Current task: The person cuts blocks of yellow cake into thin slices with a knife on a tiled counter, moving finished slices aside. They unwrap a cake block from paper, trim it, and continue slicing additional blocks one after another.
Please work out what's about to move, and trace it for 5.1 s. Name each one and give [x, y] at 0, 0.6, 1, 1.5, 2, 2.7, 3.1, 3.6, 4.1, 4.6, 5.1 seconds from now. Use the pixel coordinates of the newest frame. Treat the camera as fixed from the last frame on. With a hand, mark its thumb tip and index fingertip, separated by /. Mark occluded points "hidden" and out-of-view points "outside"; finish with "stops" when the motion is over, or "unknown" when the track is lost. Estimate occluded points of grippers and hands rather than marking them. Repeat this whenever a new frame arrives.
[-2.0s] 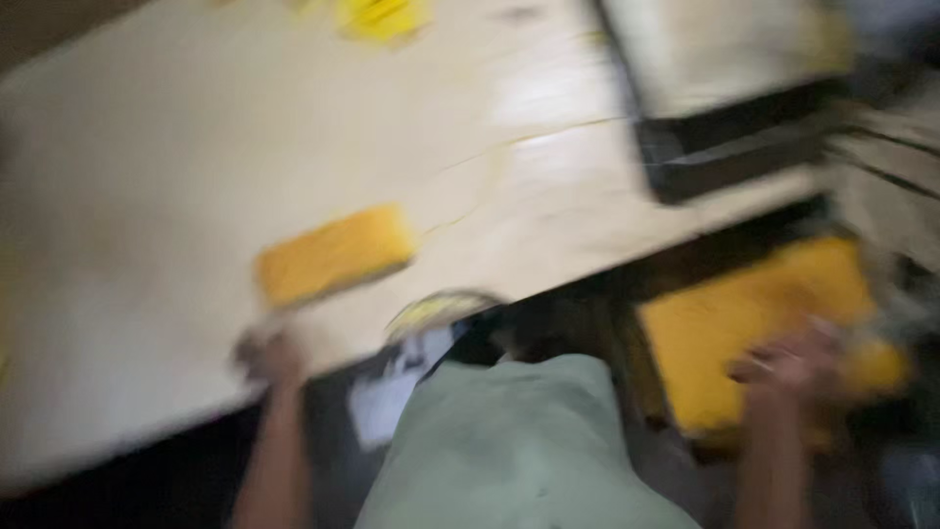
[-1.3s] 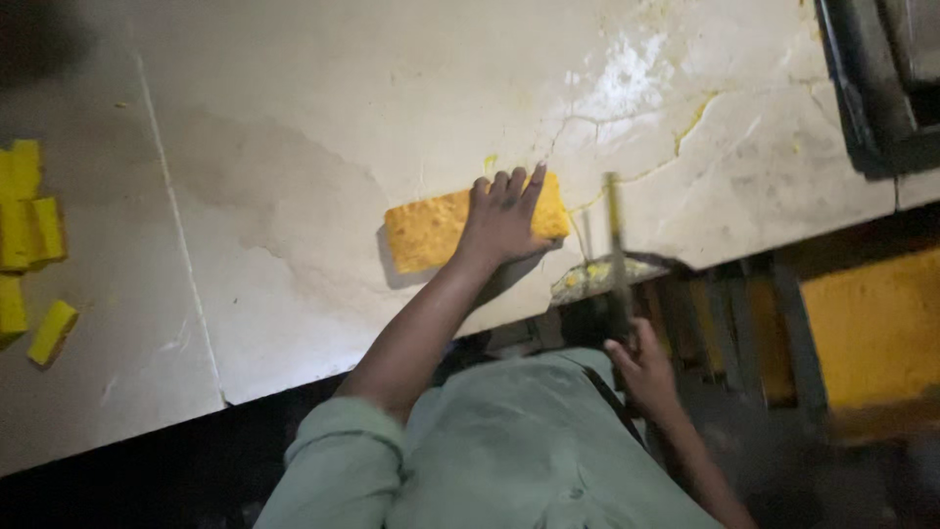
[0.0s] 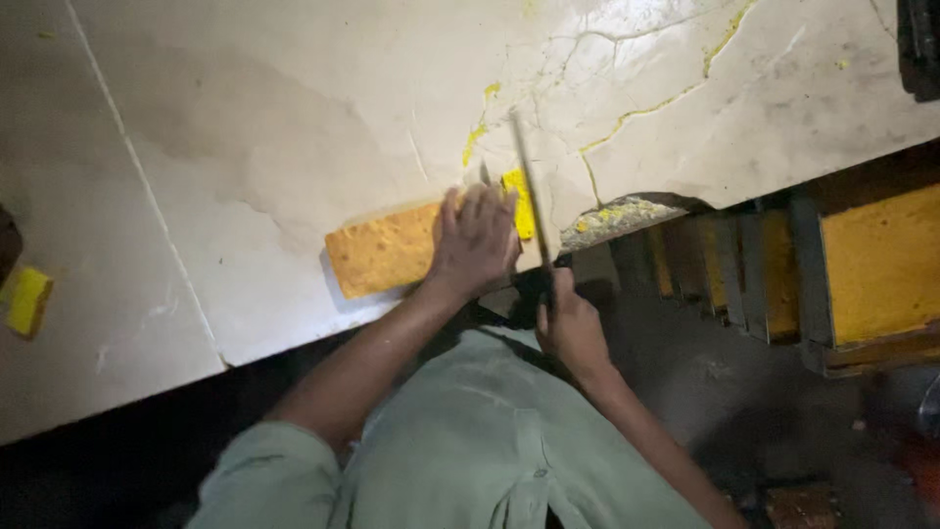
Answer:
long knife with wooden handle: [536, 217] [531, 245] [515, 219] [501, 170] [513, 208] [507, 212] [514, 260] [468, 169] [492, 198] [503, 244] [517, 285]
left hand: [521, 247]/[518, 204] [493, 219]/[480, 170] [502, 210]/[481, 163] [498, 206]/[476, 158] [498, 214]/[475, 167] [490, 214]/[465, 168] [482, 216]/[459, 171] [473, 212]/[449, 168] [474, 215]/[447, 171] [472, 222]/[446, 176] [466, 224]/[440, 180]
right hand: [544, 303]/[556, 285] [568, 308]/[569, 296] [543, 287]/[549, 275] [532, 258]/[536, 226] [548, 295]/[548, 257] [541, 296]/[543, 265] [532, 331]/[541, 305] [505, 276]/[511, 235] [518, 296]/[528, 244] [533, 323]/[538, 293] [521, 348]/[533, 327]

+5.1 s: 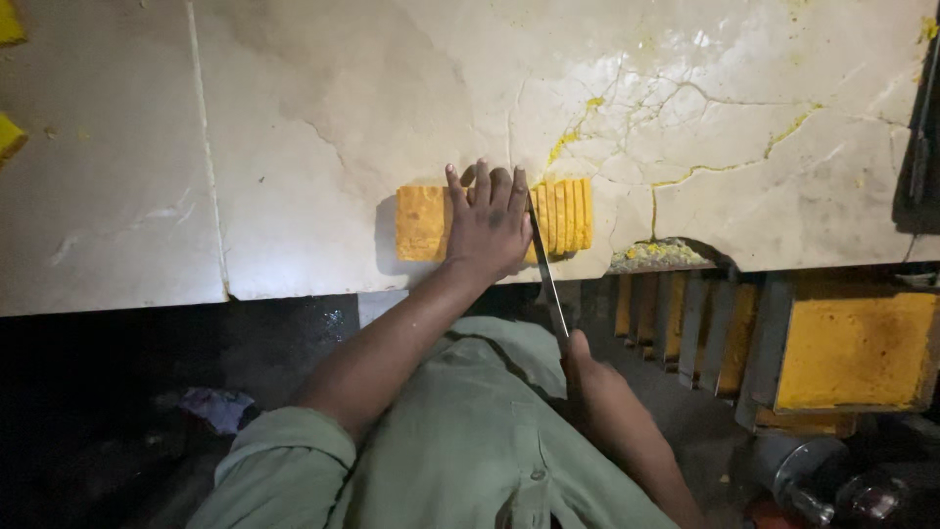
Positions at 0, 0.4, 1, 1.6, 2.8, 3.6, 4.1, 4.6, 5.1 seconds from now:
long knife with wooden handle: [552, 291] [523, 172] [520, 171] [517, 180] [506, 197] [488, 180] [489, 178] [485, 218] [493, 286]
left hand: [524, 219]/[515, 170] [517, 212]/[508, 160] [511, 212]/[502, 161] [506, 207]/[495, 159] [493, 212]/[482, 162] [485, 208]/[472, 160] [478, 210]/[466, 160] [472, 209]/[458, 158] [463, 210]/[452, 163]
right hand: [544, 351]/[555, 334] [520, 277]/[537, 230] [516, 277]/[533, 238] [516, 283]/[533, 238] [507, 291]/[521, 253] [493, 296]/[512, 245] [479, 273]/[499, 230] [489, 305]/[503, 272] [484, 379]/[503, 323]

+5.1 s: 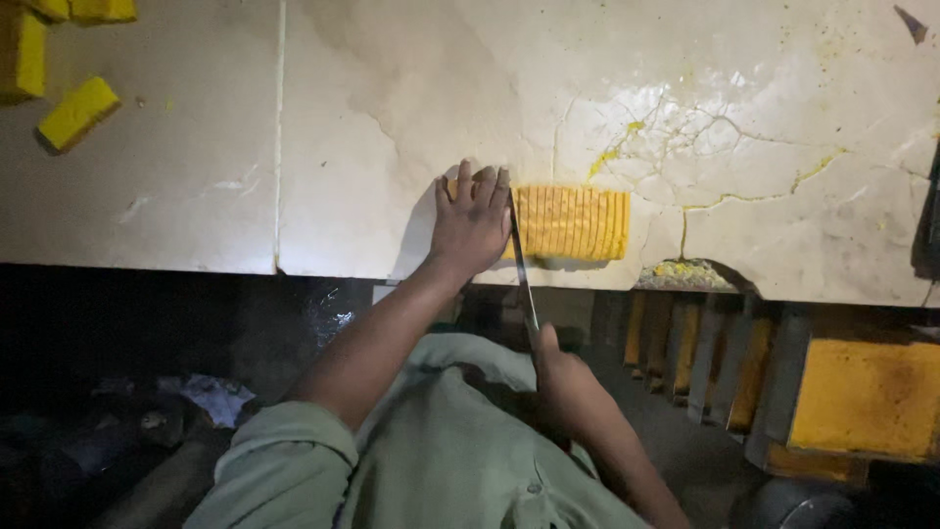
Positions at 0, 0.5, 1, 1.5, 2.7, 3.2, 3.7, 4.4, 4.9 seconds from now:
long knife with wooden handle: [526, 291] [514, 215] [508, 178] [506, 221] [493, 249] [505, 291] [479, 196] [475, 180] [484, 294]
left hand: [506, 216]/[500, 171] [503, 215]/[500, 166] [498, 215]/[494, 164] [494, 218]/[489, 166] [484, 215]/[479, 166] [482, 215]/[476, 165] [474, 211]/[470, 163] [462, 217]/[455, 166] [463, 222]/[460, 173]
right hand: [510, 380]/[533, 327] [515, 316]/[532, 270] [491, 277]/[516, 239] [503, 308]/[516, 276] [491, 315]/[504, 309] [494, 370]/[520, 335] [466, 299]/[490, 259] [460, 273]/[483, 244] [470, 371]/[490, 351]

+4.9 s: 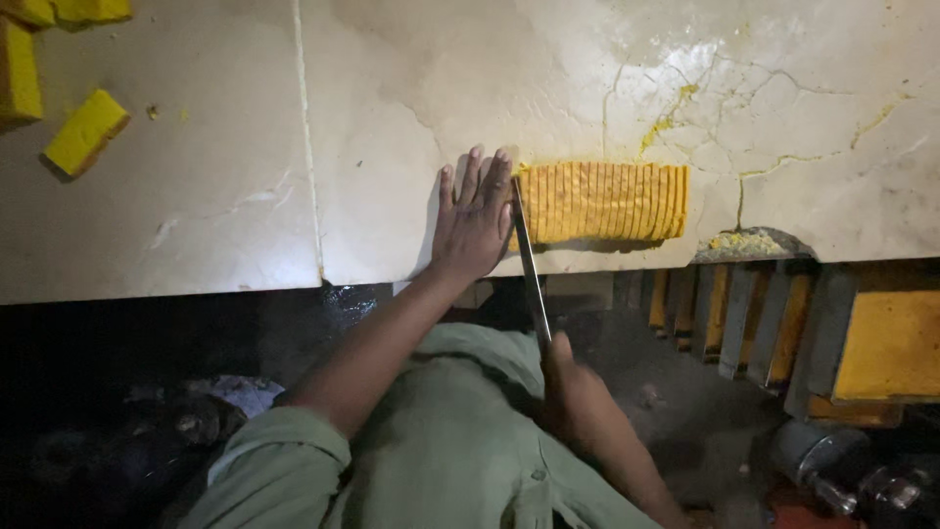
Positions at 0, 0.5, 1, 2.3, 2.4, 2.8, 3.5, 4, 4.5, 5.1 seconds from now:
yellow cake block: [592, 204] [592, 204] [592, 204] [592, 204] [592, 204] [599, 189] outside outside hidden hidden
long knife with wooden handle: [533, 282] [525, 161] [504, 209] [683, 214] [675, 189] [665, 125] outside [576, 43] outside outside
thin yellow cake end piece: hidden hidden hidden [528, 33] outside outside stops
left hand: [507, 209]/[502, 157] [493, 208]/[478, 162] [493, 212]/[487, 163] [552, 119]/[570, 49] [549, 135]/[562, 70] [548, 243]/[517, 190] [360, 23]/outside [351, 50]/[325, 1] [587, 223]/[558, 182] [720, 198]/[720, 145]
right hand: [528, 362]/[545, 339] [507, 272]/[528, 246] [500, 306]/[518, 284] [683, 300]/[704, 267] [689, 274]/[695, 255] [666, 212]/[675, 192] outside [628, 92]/[625, 74] outside [820, 315]/[818, 313]

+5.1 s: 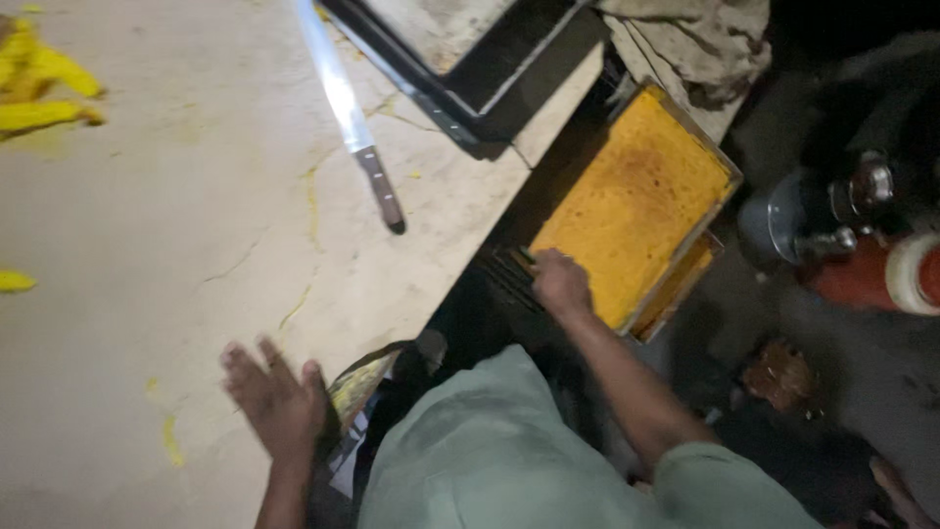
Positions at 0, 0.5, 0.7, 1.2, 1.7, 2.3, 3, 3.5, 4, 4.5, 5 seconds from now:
metal baking tray of yellow cake: [634, 209] [632, 293] [521, 339] [194, 400] [209, 394] [224, 364] [237, 343] [227, 373] [148, 405] [166, 408] [151, 401]
flat metal spatula knife: hidden hidden hidden hidden [400, 67] [207, 290] [74, 221] [160, 237] [266, 204] [401, 309] [259, 436]
left hand: [312, 365]/[261, 341] [417, 467]/[366, 387] outside [293, 451]/[271, 440] [342, 420]/[319, 405] [62, 443]/[4, 457] [75, 426]/[49, 432] [91, 447]/[67, 450] [33, 457]/[18, 434] [57, 462]/[23, 452] [101, 505]/[87, 517]

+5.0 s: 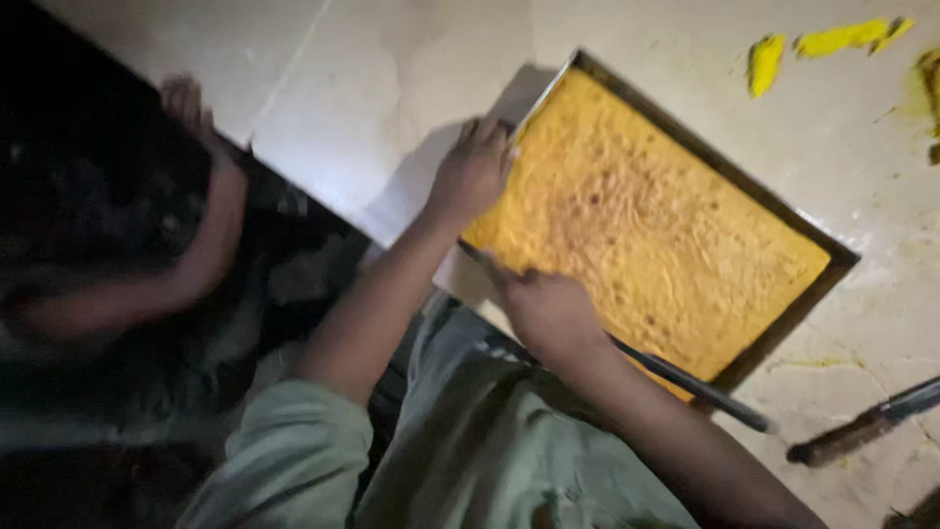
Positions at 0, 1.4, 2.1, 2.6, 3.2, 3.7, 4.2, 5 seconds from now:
metal baking tray of yellow cake: [654, 235] [650, 261] [647, 256] [637, 267] [637, 262] [610, 262] [639, 244] [655, 231]
flat metal spatula knife: [632, 356] [548, 215] [482, 321] [801, 450] outside outside outside outside
left hand: [517, 153]/[503, 137] [534, 121]/[535, 108] [566, 130]/[572, 101] [556, 111]/[567, 91] [537, 92]/[519, 75] [507, 102]/[496, 91] [535, 90]/[514, 89] [440, 148]/[453, 112]
right hand: [527, 299]/[504, 257] [538, 254]/[566, 197] [494, 278]/[503, 253] [784, 453]/[860, 410] outside outside [927, 362]/outside [771, 399]/[815, 383]

